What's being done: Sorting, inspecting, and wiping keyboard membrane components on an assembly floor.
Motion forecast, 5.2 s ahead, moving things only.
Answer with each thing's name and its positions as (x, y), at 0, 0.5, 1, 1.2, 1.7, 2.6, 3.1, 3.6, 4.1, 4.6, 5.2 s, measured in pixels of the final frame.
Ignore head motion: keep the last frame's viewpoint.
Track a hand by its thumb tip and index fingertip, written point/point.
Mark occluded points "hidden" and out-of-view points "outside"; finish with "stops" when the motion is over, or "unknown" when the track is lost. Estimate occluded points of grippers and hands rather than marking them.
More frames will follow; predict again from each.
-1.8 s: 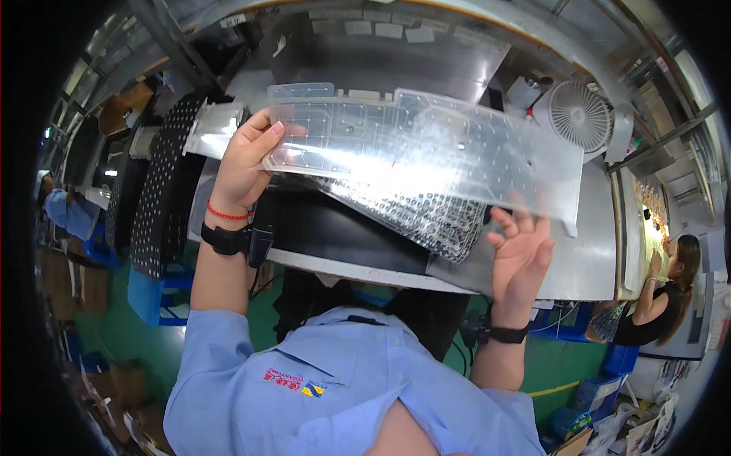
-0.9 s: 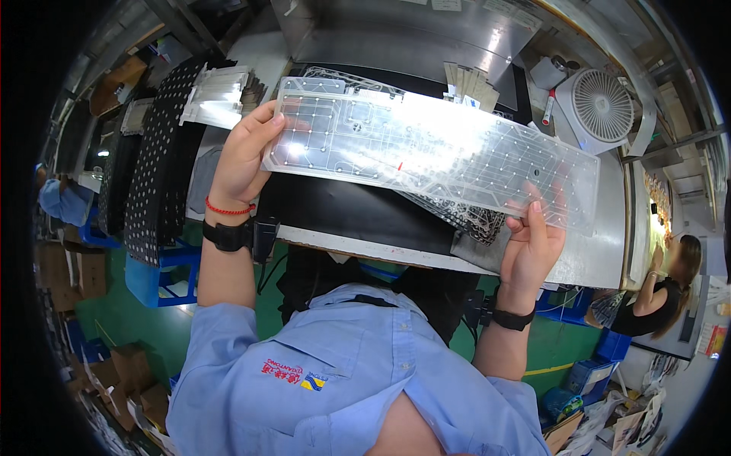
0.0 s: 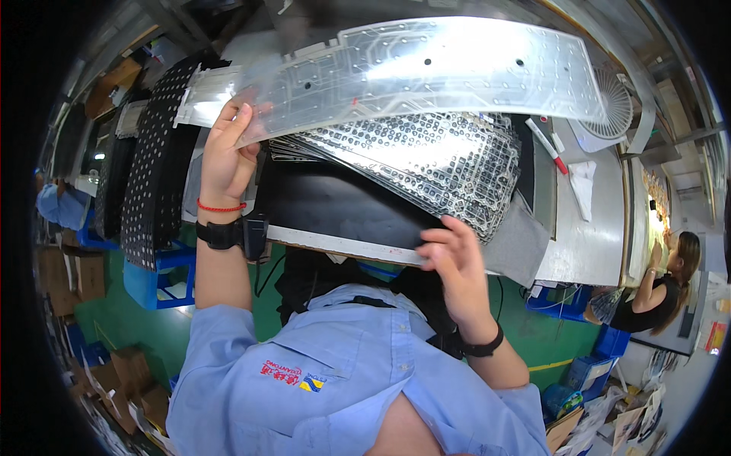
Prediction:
transparent keyboard membrane: (423, 71) (406, 60) (399, 221) (415, 215) (431, 218) (431, 221) (421, 218) stops
white wiping cloth: (583, 186) (583, 186) (583, 186) (583, 173) (601, 140) (559, 62) (497, 240) (404, 298) (400, 268) (390, 252) (387, 278)
stack of black patterned keyboard membranes: (411, 154) (414, 133) (398, 119) stops
left hand: (245, 106)/(256, 93) (225, 130)/(236, 113) (261, 174)/(270, 167) (290, 177)/(302, 171) (306, 198)/(302, 169) (341, 247)/(350, 220) (341, 253)/(351, 226) (339, 220)/(344, 212) (343, 204)/(343, 211) (344, 203)/(342, 208) (342, 199)/(345, 203)
right hand: (440, 247)/(454, 215) (414, 198)/(409, 179) (568, 195)/(566, 181) (580, 180)/(581, 167) (601, 115)/(596, 117) (563, 74)/(560, 67) (540, 217)/(528, 191) (428, 285)/(417, 267) (420, 268)/(411, 243) (407, 271)/(402, 245) (409, 283)/(389, 265)

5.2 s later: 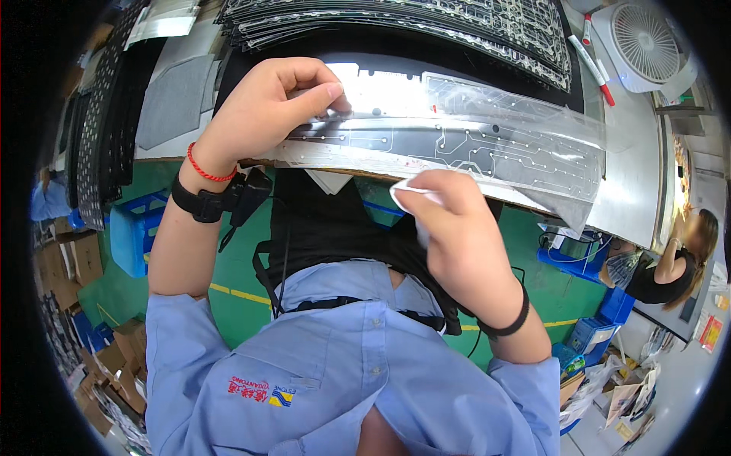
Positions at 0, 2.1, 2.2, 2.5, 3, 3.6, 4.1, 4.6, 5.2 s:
transparent keyboard membrane: (445, 125) (445, 171) (446, 171) (445, 172) (444, 166) (444, 174) (382, 106) (370, 103) (361, 101)
white wiping cloth: (409, 199) (407, 264) (407, 265) (418, 277) (439, 276) (432, 277) (408, 259) (431, 249) (383, 172)
left hand: (334, 93)/(339, 102) (335, 225)/(336, 199) (335, 225)/(337, 200) (333, 225)/(330, 212) (320, 207)/(313, 206) (317, 198)/(312, 196) (274, 66)/(290, 44) (274, 166)/(290, 113) (275, 174)/(286, 122)
right hand: (432, 217)/(404, 188) (433, 220)/(410, 226) (433, 218)/(409, 226) (474, 219)/(426, 226) (474, 236)/(441, 235) (458, 246)/(440, 233) (411, 239)/(405, 217) (440, 229)/(436, 210) (393, 178)/(367, 147)

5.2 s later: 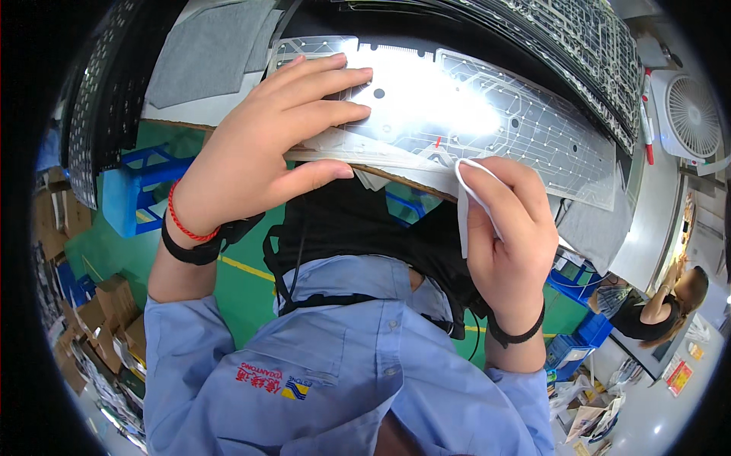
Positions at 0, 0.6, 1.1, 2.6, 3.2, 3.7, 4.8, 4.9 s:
transparent keyboard membrane: (457, 112) (458, 115) (457, 119) (458, 121) (453, 123) (457, 153) (459, 130) (463, 130)
white wiping cloth: (468, 199) (457, 217) (445, 216) (409, 238) (402, 246) (412, 252) (480, 249) (485, 221)
left hand: (332, 169)/(360, 109) (318, 141)/(335, 131) (320, 124)/(332, 116) (330, 106)/(330, 105) (317, 143)/(328, 143) (323, 172)/(348, 166) (344, 144)/(361, 139) (349, 138)/(367, 134)
right hand: (471, 205)/(462, 170) (461, 227)/(452, 196) (451, 216)/(444, 183) (418, 264)/(393, 239) (437, 199)/(407, 167) (442, 204)/(420, 193) (492, 255)/(495, 229) (492, 234)/(492, 199)

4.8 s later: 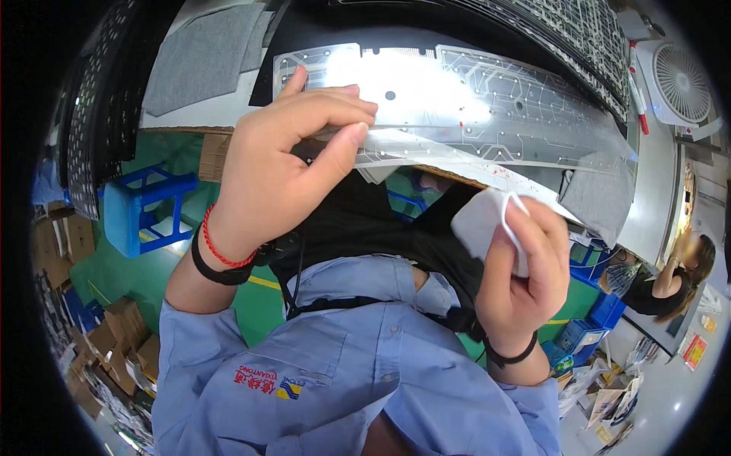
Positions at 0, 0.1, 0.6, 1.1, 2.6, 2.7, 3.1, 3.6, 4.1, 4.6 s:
transparent keyboard membrane: (457, 109) (460, 109) (461, 109) (462, 106) (467, 102) (467, 103) (466, 106) (463, 110) (474, 112) (460, 118)
white wiping cloth: (489, 226) (491, 198) (464, 170) (461, 196) (473, 186) (475, 183) (435, 142) (435, 220) (504, 237) (464, 138)
left hand: (344, 131)/(361, 126) (350, 125)/(367, 121) (344, 120)/(364, 121) (330, 175)/(374, 137) (315, 84)/(348, 83) (316, 84)/(349, 83) (319, 80)/(348, 78) (333, 170)/(370, 116) (308, 75)/(328, 71) (304, 122)/(323, 54)
right hand: (501, 232)/(502, 202) (499, 211)/(495, 174) (464, 209)/(456, 167) (463, 228)/(452, 192) (470, 214)/(462, 172) (472, 209)/(465, 167) (447, 194)/(424, 154) (444, 251)/(427, 223) (488, 270)/(486, 244) (477, 157)/(466, 107)

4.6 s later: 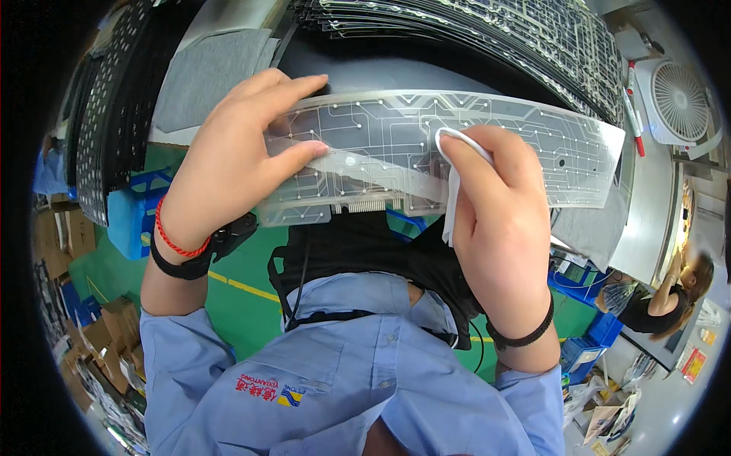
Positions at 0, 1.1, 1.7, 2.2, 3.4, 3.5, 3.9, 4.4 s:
transparent keyboard membrane: (451, 152) (421, 157) (438, 160) (438, 163) (430, 158) stops
white wiping cloth: (453, 171) (441, 96) (501, 165) (495, 159) (486, 164) (480, 159) (482, 157) (480, 152)
left hand: (305, 151)/(324, 86) (307, 165)/(327, 94) (307, 153)/(324, 81) (317, 117)/(305, 105) (254, 155)/(250, 106) (257, 159)/(251, 109) (266, 155)/(257, 114) (266, 150)/(258, 113)
right hand: (466, 189)/(456, 142) (427, 145)/(427, 99) (507, 195)/(495, 139) (499, 197)/(485, 145) (490, 198)/(473, 144) (485, 196)/(468, 142) (484, 191)/(468, 137) (484, 186)/(467, 134)

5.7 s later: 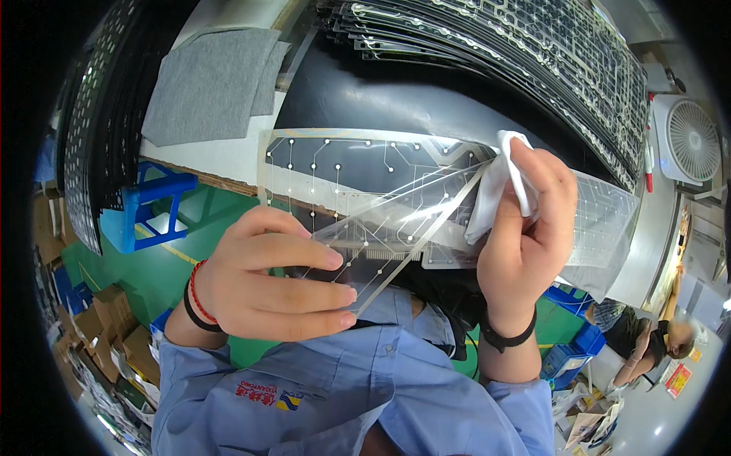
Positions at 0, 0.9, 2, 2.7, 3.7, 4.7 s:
transparent keyboard membrane: (445, 203) (455, 205) (453, 205) (436, 211) (447, 214) (429, 206)
white wiping cloth: (499, 186) (499, 184) (514, 186) (454, 141) (484, 115) (523, 162)
left hand: (324, 308)/(339, 318) (273, 194)/(264, 147) (239, 259)/(258, 149) (326, 305)/(342, 327) (308, 286)/(343, 317) (326, 304)/(343, 318)
right hand: (511, 197)/(510, 145) (515, 190)/(520, 144) (525, 194)/(539, 146) (493, 160)/(451, 136) (521, 153)/(470, 123) (534, 204)/(511, 141)

